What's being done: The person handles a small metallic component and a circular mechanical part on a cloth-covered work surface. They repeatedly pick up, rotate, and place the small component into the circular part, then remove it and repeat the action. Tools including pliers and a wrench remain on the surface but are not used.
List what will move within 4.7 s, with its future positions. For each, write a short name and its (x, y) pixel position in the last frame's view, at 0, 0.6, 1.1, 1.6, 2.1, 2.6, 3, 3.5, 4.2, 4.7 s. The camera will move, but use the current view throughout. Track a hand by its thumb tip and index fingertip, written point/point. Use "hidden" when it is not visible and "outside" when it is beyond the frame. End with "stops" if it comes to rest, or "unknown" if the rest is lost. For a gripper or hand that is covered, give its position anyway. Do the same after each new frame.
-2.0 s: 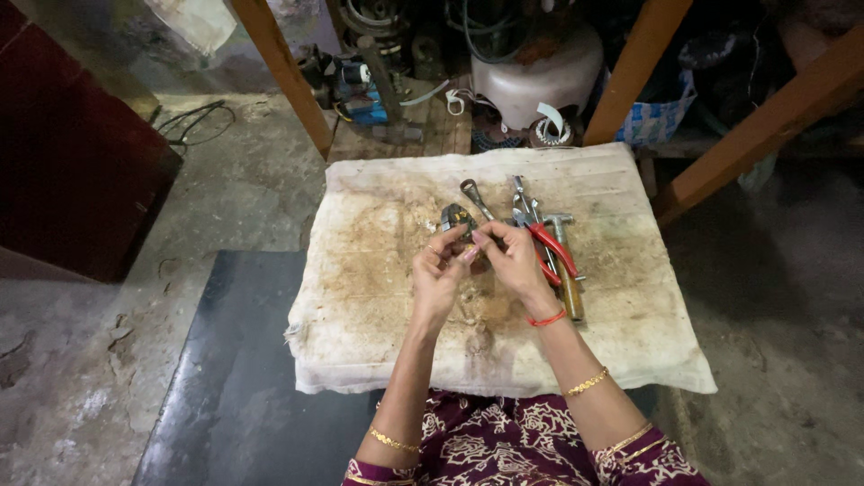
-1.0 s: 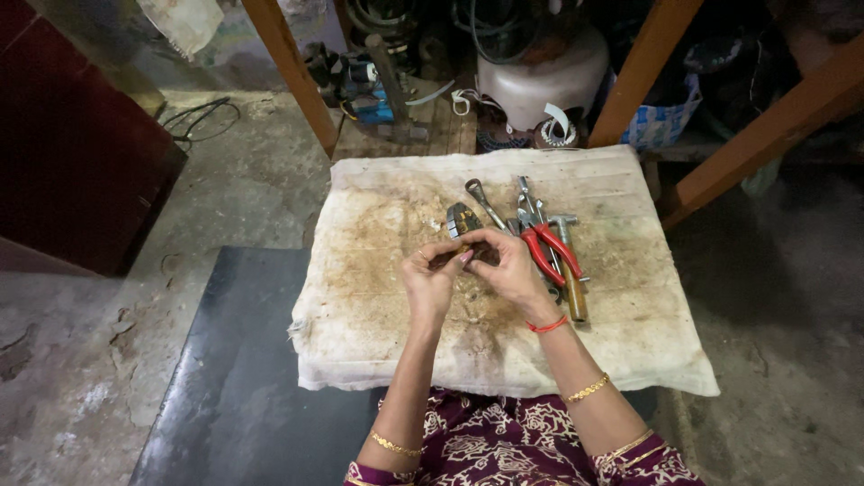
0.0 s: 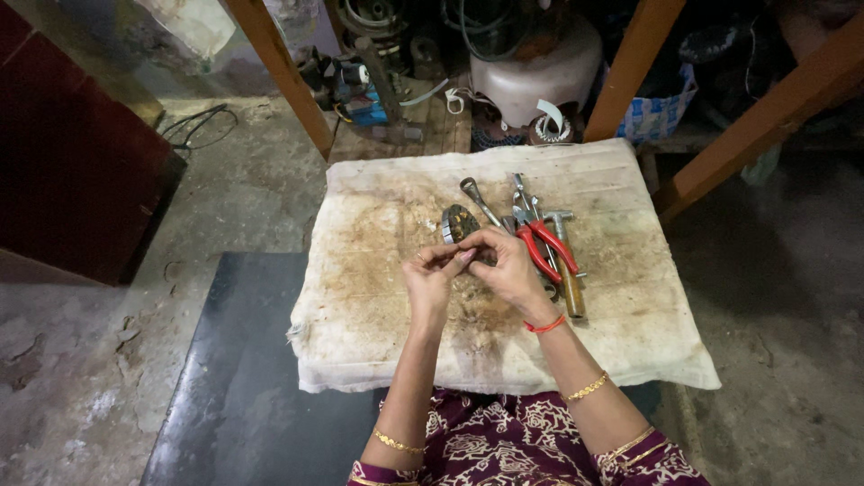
left hand: (464, 254)/(459, 246) (456, 256)/(448, 242) (454, 252)/(452, 240) (455, 250)/(448, 240) (456, 251)/(451, 242) (457, 249)/(458, 243) (459, 250)/(454, 242) (458, 253)/(443, 239) (456, 258)/(455, 248) (451, 245)/(461, 250)

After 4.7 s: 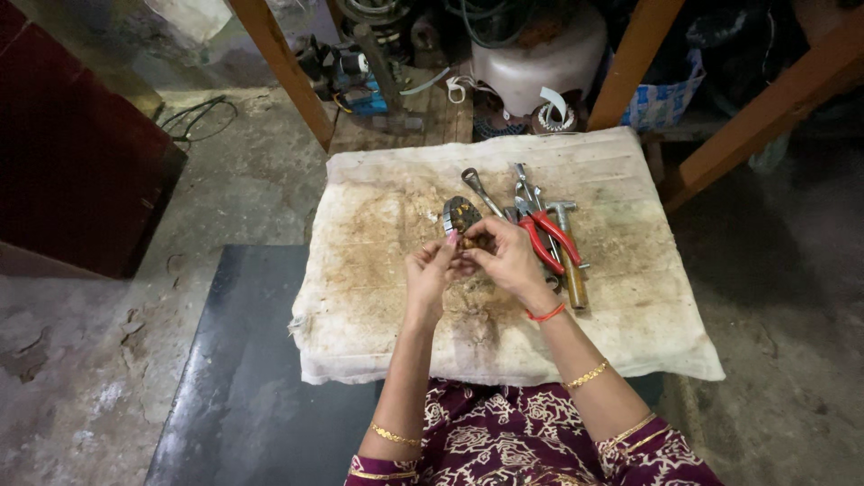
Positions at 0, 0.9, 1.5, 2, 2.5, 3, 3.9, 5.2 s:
small copper-coloured wire coil: (467, 243) (467, 244) (464, 246) (465, 243) (466, 244) (475, 229) (494, 222) (497, 251)
left hand: (451, 237)/(461, 242) (459, 241)/(459, 236) (461, 249)/(459, 241) (460, 245)/(455, 236) (459, 249)/(455, 238) (420, 243)/(418, 237) (431, 231)/(429, 233) (436, 236)/(429, 239)
right hand: (470, 251)/(470, 238) (468, 256)/(468, 241) (467, 262)/(453, 232) (467, 254)/(461, 233) (469, 255)/(462, 239) (473, 238)/(474, 223) (488, 227)/(495, 217) (495, 255)/(499, 243)

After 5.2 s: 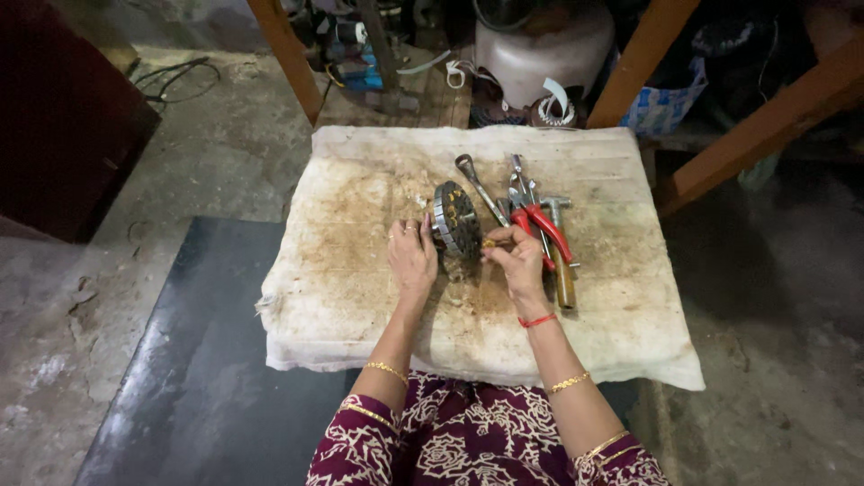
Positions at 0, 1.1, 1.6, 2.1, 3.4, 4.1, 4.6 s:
small copper-coloured wire coil: (489, 243) hidden (466, 223) (484, 191) hidden (451, 239) (465, 217)
right hand: (486, 248)/(491, 236) (477, 281)/(468, 276) (477, 223)/(474, 217) (481, 193)/(488, 185) (488, 258)/(483, 250) (455, 247)/(442, 225) (467, 219)/(463, 207)

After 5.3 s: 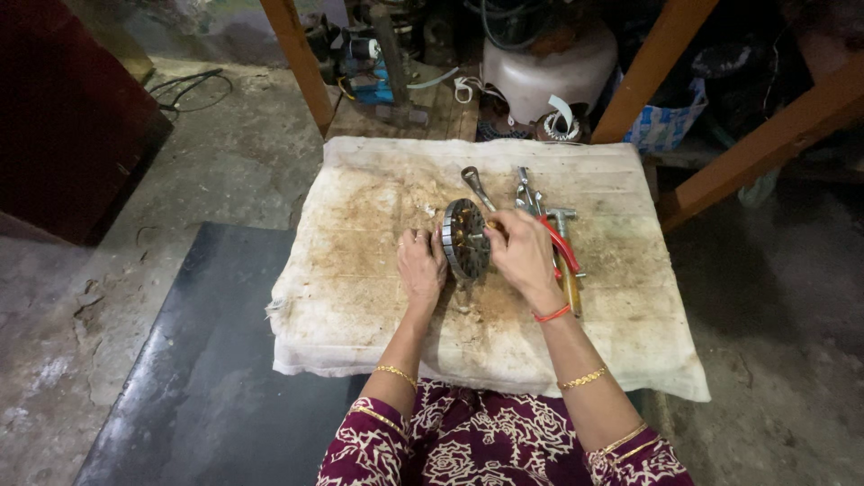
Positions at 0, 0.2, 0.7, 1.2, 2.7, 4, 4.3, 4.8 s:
small copper-coloured wire coil: (491, 224) (483, 232) (463, 253) (462, 244) (463, 251) (463, 236) (467, 240) (474, 244)
right hand: (490, 230)/(494, 216) (494, 253)/(494, 250) (464, 256)/(459, 244) (461, 246)/(452, 238) (463, 255)/(467, 247) (469, 230)/(468, 227) (474, 235)/(472, 232) (481, 239)/(477, 237)

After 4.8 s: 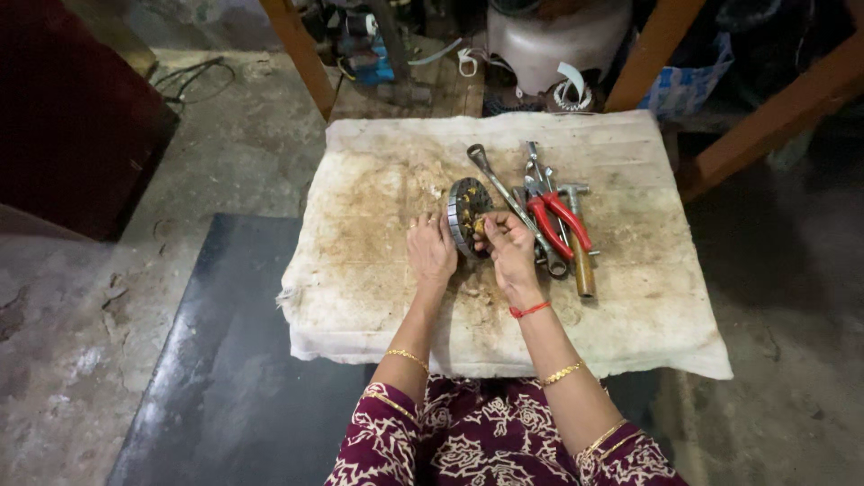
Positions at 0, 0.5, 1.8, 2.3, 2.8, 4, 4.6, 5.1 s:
small copper-coloured wire coil: (481, 227) (479, 233) (503, 265) (494, 261) hidden hidden (504, 254) hidden
left hand: (444, 217)/(442, 213) (444, 219)/(441, 219) (443, 216)/(438, 213) (444, 213)/(443, 213) (452, 221)/(433, 196) (484, 256)/(484, 222) (481, 238)/(484, 230) (476, 242)/(487, 230)
right hand: (488, 221)/(484, 219) (486, 229)/(484, 226) (506, 260)/(501, 258) (495, 260)/(499, 256) (498, 245)/(506, 226) (499, 261)/(502, 254) (513, 245)/(510, 244) (515, 241)/(514, 243)

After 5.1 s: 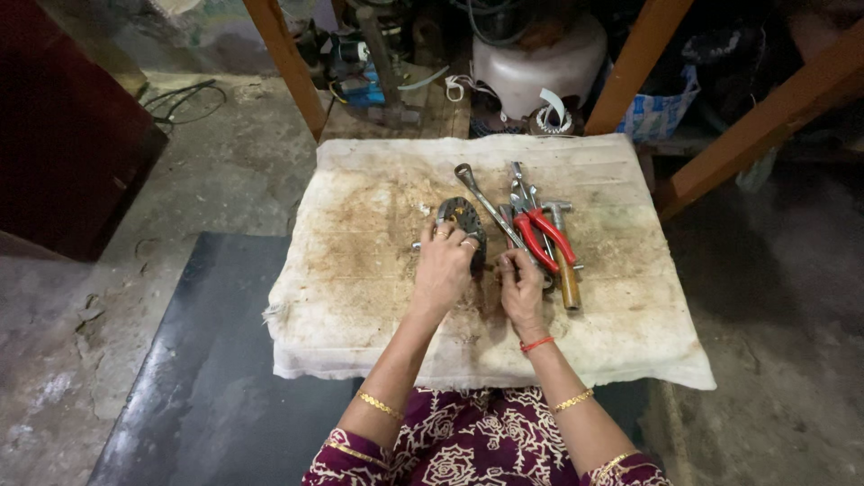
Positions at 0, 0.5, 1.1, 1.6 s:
left hand: (463, 257)/(473, 245) (456, 243)/(462, 242) (446, 246)/(455, 238) (464, 250)/(469, 245)
right hand: (501, 256)/(500, 258) (481, 267)/(488, 255) stops

